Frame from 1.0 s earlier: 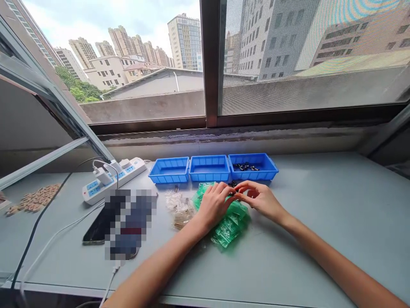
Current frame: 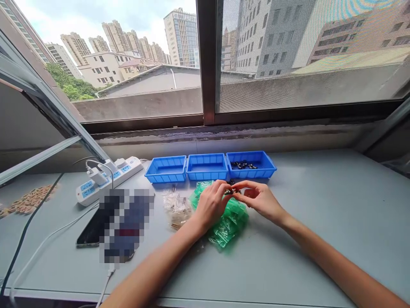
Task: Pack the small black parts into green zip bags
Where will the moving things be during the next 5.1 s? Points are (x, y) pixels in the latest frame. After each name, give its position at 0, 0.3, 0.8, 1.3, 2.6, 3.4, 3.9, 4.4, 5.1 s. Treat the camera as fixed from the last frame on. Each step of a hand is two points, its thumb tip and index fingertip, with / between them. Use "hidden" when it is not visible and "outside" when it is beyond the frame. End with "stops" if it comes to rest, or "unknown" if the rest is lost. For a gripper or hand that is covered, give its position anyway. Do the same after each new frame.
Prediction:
small black part: (231, 191) (242, 179) (257, 167) hidden hidden hidden hidden hidden hidden
small black part: hidden hidden hidden (239, 189) (232, 191) (236, 192) (235, 193) (245, 175) hidden
right hand: (231, 196)/(229, 191) (244, 177)/(240, 181) (255, 168)/(256, 169) (240, 191)/(237, 189) (232, 197)/(229, 189) (233, 197)/(230, 186) (233, 197)/(230, 186) (246, 176)/(243, 177) (247, 174)/(244, 168)

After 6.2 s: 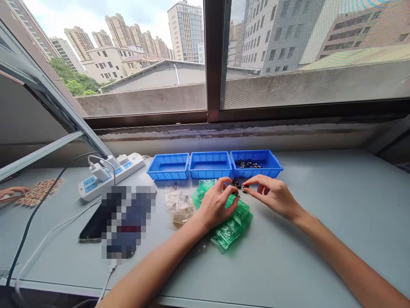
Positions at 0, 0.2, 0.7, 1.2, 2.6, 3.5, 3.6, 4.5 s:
small black part: (244, 187) (238, 190) (238, 191) (236, 190) (256, 173) (259, 167) hidden hidden
right hand: (244, 189)/(243, 189) (239, 192)/(237, 189) (237, 195)/(234, 188) (237, 193)/(236, 189) (253, 174)/(255, 174) (258, 170)/(257, 168) (252, 177)/(250, 178) (240, 190)/(237, 186)

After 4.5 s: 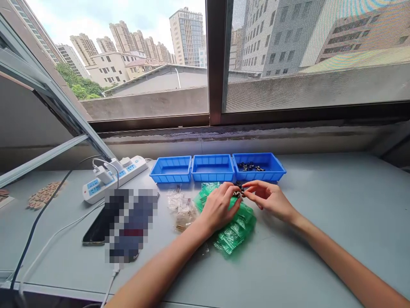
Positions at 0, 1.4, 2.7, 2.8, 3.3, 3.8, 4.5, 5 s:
small black part: (243, 190) (250, 182) hidden hidden hidden hidden hidden hidden
right hand: (243, 193)/(240, 188) (250, 182)/(250, 184) (262, 170)/(265, 172) (264, 169)/(264, 171) (247, 192)/(241, 186) (245, 193)/(242, 191) (242, 196)/(240, 195) (240, 198)/(236, 191)

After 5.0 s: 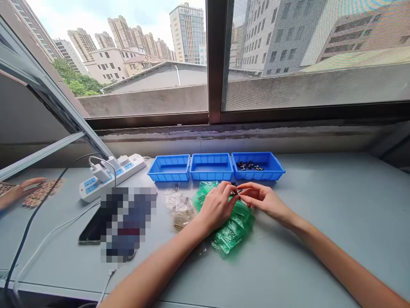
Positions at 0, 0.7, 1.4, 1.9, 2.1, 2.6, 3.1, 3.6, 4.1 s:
small black part: (238, 192) (244, 187) (265, 169) hidden hidden hidden hidden hidden hidden
right hand: (239, 197)/(235, 191) (244, 188)/(242, 190) (263, 170)/(263, 168) (249, 190)/(243, 184) (247, 192)/(241, 190) (240, 192)/(238, 189) (238, 196)/(235, 194) (239, 197)/(235, 191) (244, 187)/(243, 187)

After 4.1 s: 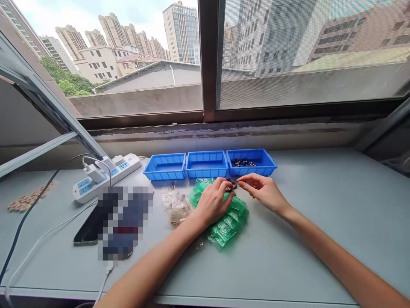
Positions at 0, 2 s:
right hand: (238, 183)/(238, 183) (207, 189)/(222, 175)

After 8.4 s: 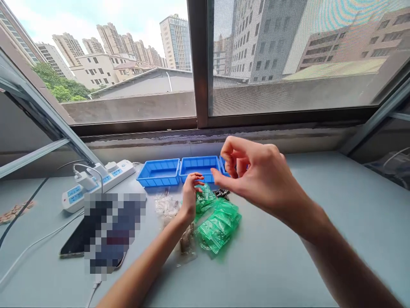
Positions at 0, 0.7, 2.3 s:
right hand: (215, 173)/(224, 171) (234, 187)/(224, 187) (205, 229)/(234, 223)

